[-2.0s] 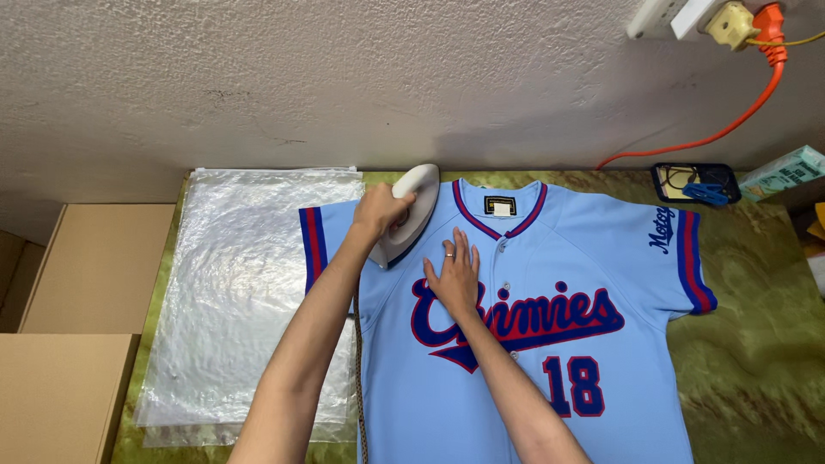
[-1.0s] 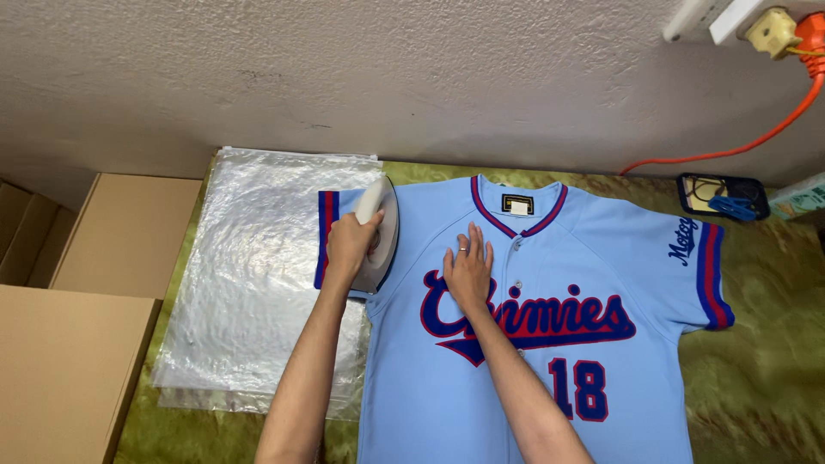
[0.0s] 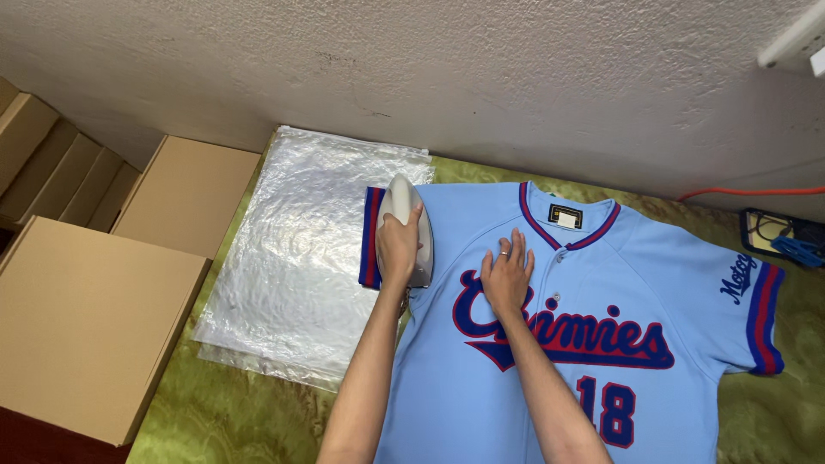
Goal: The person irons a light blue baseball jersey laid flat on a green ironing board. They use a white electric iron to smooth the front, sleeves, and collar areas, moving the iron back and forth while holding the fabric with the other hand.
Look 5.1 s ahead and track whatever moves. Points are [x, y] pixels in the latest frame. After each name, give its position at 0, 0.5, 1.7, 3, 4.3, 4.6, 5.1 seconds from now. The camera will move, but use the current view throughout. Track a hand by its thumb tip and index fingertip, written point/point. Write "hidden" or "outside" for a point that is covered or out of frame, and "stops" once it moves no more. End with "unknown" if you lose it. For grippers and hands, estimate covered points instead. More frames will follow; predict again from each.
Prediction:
white electric iron: [404, 235] [424, 245] [376, 237] [420, 220] [389, 265] [401, 239] [440, 203]
left hand: [418, 205]/[399, 222] [440, 226]/[424, 235] [385, 209]/[372, 221] [428, 196]/[411, 204] [374, 235]/[386, 220] [369, 232]/[379, 213] [366, 230]/[377, 212]
right hand: [489, 253]/[500, 244] [489, 252]/[500, 243] [489, 253]/[500, 244] [492, 251]/[502, 242] [399, 226]/[404, 235] [408, 206]/[413, 218] [458, 168]/[462, 181]

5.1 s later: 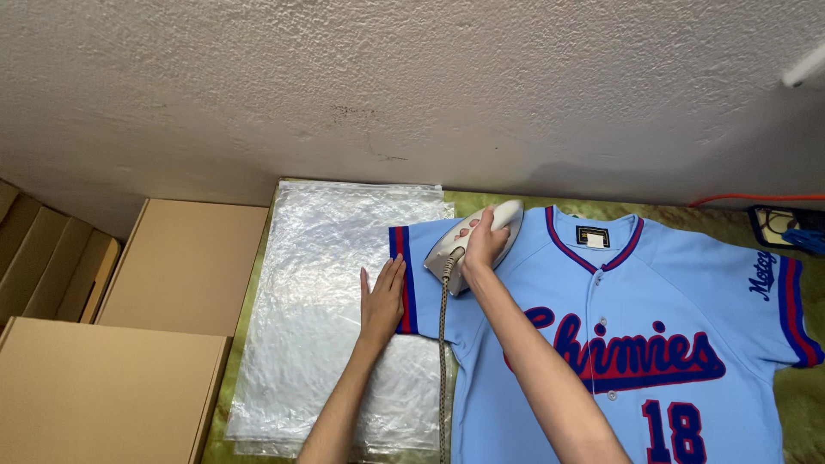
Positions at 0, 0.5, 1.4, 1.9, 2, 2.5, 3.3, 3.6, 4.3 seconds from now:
white electric iron: [473, 245] [466, 277] [424, 287] [441, 297] [471, 325] [516, 394] [540, 358] [552, 337] [536, 382]
left hand: [399, 285]/[407, 263] [403, 262]/[406, 249] [395, 256]/[399, 234] [398, 254]/[400, 241] [410, 278]/[416, 265] [473, 333]/[468, 309] [492, 304]/[478, 280] stops
right hand: [489, 207]/[492, 219] [481, 237]/[482, 253] [425, 251]/[421, 265] [452, 257]/[446, 273] [492, 280]/[482, 296] [515, 351]/[505, 364] [534, 317]/[531, 324] [567, 295]/[553, 308] [540, 335]/[527, 347]

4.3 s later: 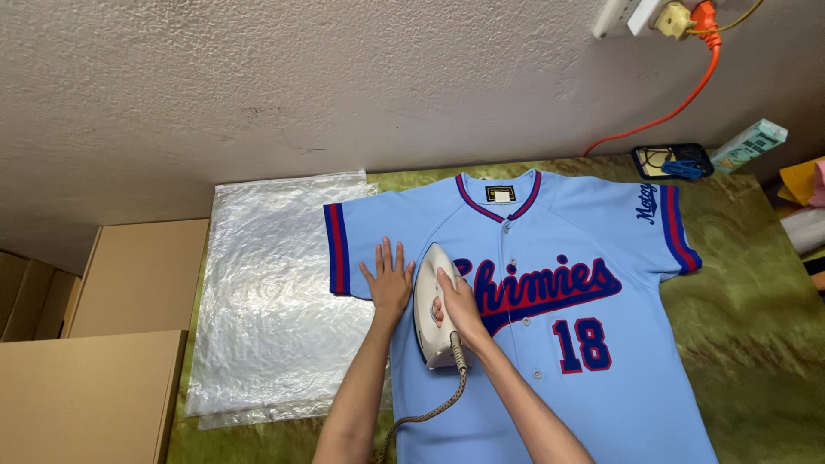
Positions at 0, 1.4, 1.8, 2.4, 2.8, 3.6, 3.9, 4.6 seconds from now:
white electric iron: [438, 308] [464, 292] [455, 327] [471, 358] [435, 387] [490, 425] [454, 430] [505, 455]
left hand: [414, 263]/[400, 245] [416, 262]/[401, 244] [407, 290]/[401, 269] [405, 303]/[397, 285] [390, 335]/[394, 312] [419, 382]/[414, 358] [407, 402]/[407, 377] [407, 403]/[406, 381]
right hand: [434, 268]/[431, 283] [452, 256]/[455, 265] [449, 295]/[452, 304] [462, 318]/[460, 331] [426, 351]/[427, 364] [474, 395]/[474, 394] [436, 394]/[437, 400] [502, 414]/[497, 421]

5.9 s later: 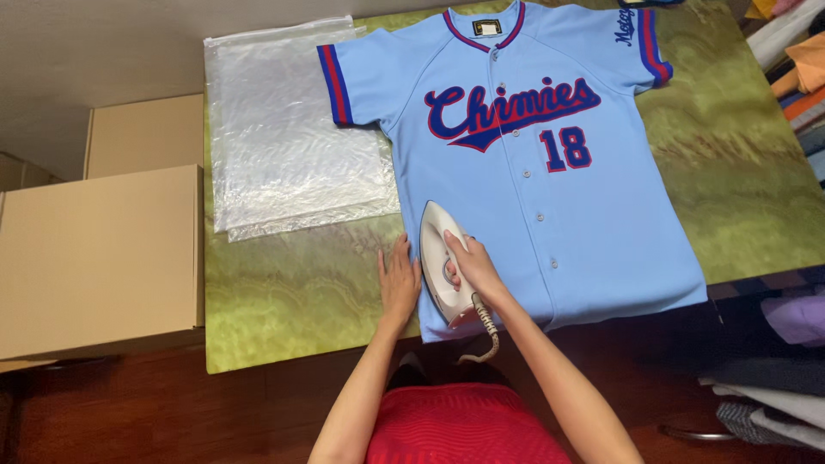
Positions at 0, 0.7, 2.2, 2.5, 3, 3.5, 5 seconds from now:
white electric iron: [449, 264] [476, 285] [572, 340] [651, 313] [635, 280] [709, 283] [660, 212]
left hand: [417, 260]/[410, 242] [425, 282]/[410, 268] [442, 305]/[429, 288] [544, 278]/[540, 257] [569, 237]/[569, 217] [567, 240]/[569, 220] [553, 199]/[554, 179]
right hand: [444, 230]/[443, 248] [472, 255]/[469, 269] [582, 300]/[568, 311] [652, 278]/[641, 291] [641, 245]/[631, 262] [709, 248]/[694, 267] [670, 174]/[654, 193]

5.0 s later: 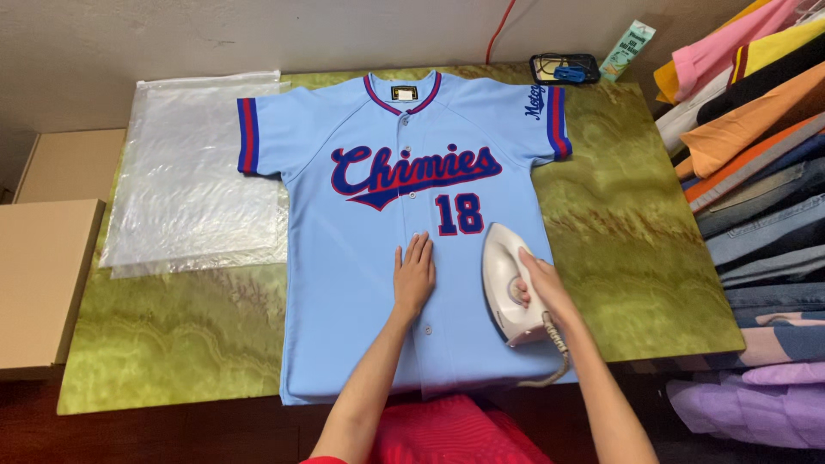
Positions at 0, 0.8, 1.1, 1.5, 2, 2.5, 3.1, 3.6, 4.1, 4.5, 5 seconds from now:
white electric iron: [513, 286] [465, 234] [516, 224] [460, 194] [512, 173] [457, 145] [467, 132] [537, 155] [541, 109] [521, 102] [526, 85]
left hand: [428, 261]/[431, 242] [421, 219]/[422, 201] [419, 214]/[420, 197] [421, 181]/[423, 164] [422, 178]/[422, 164] [424, 157]/[428, 131] [425, 159]/[429, 131] [437, 156]/[441, 138] [499, 147]/[489, 134] stops
right hand: [518, 250]/[514, 266] [471, 202]/[472, 194] [533, 192]/[536, 187] [458, 169]/[459, 159] [519, 143]/[520, 140] [453, 119]/[451, 113] [459, 102]/[461, 99] [529, 117]/[533, 113] [532, 95]/[522, 81] [510, 78]/[507, 67] [519, 68]/[513, 52]

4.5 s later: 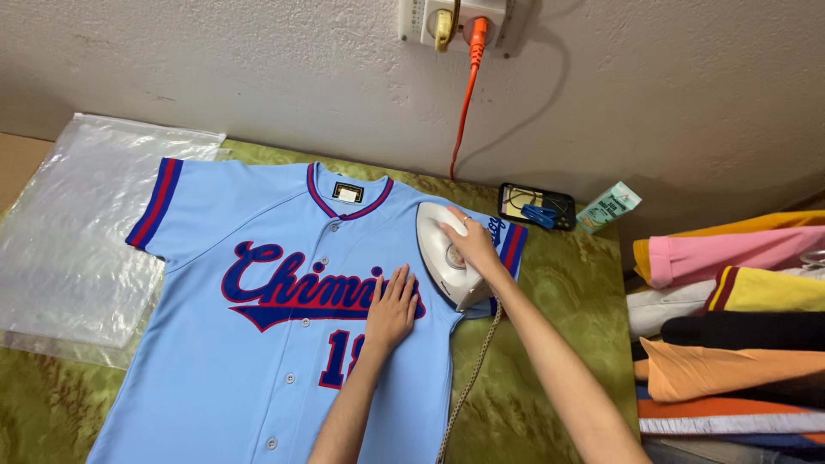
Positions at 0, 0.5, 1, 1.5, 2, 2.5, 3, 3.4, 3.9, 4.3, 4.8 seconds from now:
white electric iron: [451, 255] [452, 246] [450, 237] [466, 274] [458, 278] [472, 265] [453, 295] [484, 284] [473, 384] outside outside
left hand: [417, 296]/[415, 276] [414, 294]/[415, 275] [416, 294]/[416, 274] [414, 294]/[415, 274] [414, 294]/[416, 273] [412, 291]/[412, 268] [411, 297]/[411, 270] [406, 293]/[410, 272] [349, 341]/[348, 319] [283, 426]/[281, 390] outside/[259, 446]
right hand: [441, 227]/[448, 209] [446, 226]/[447, 202] [440, 209]/[444, 192] [470, 243]/[483, 230] [475, 238]/[496, 231] [487, 235]/[513, 228] [467, 263]/[495, 258] [501, 254]/[529, 250] [476, 360]/[489, 353] outside/[497, 458] outside

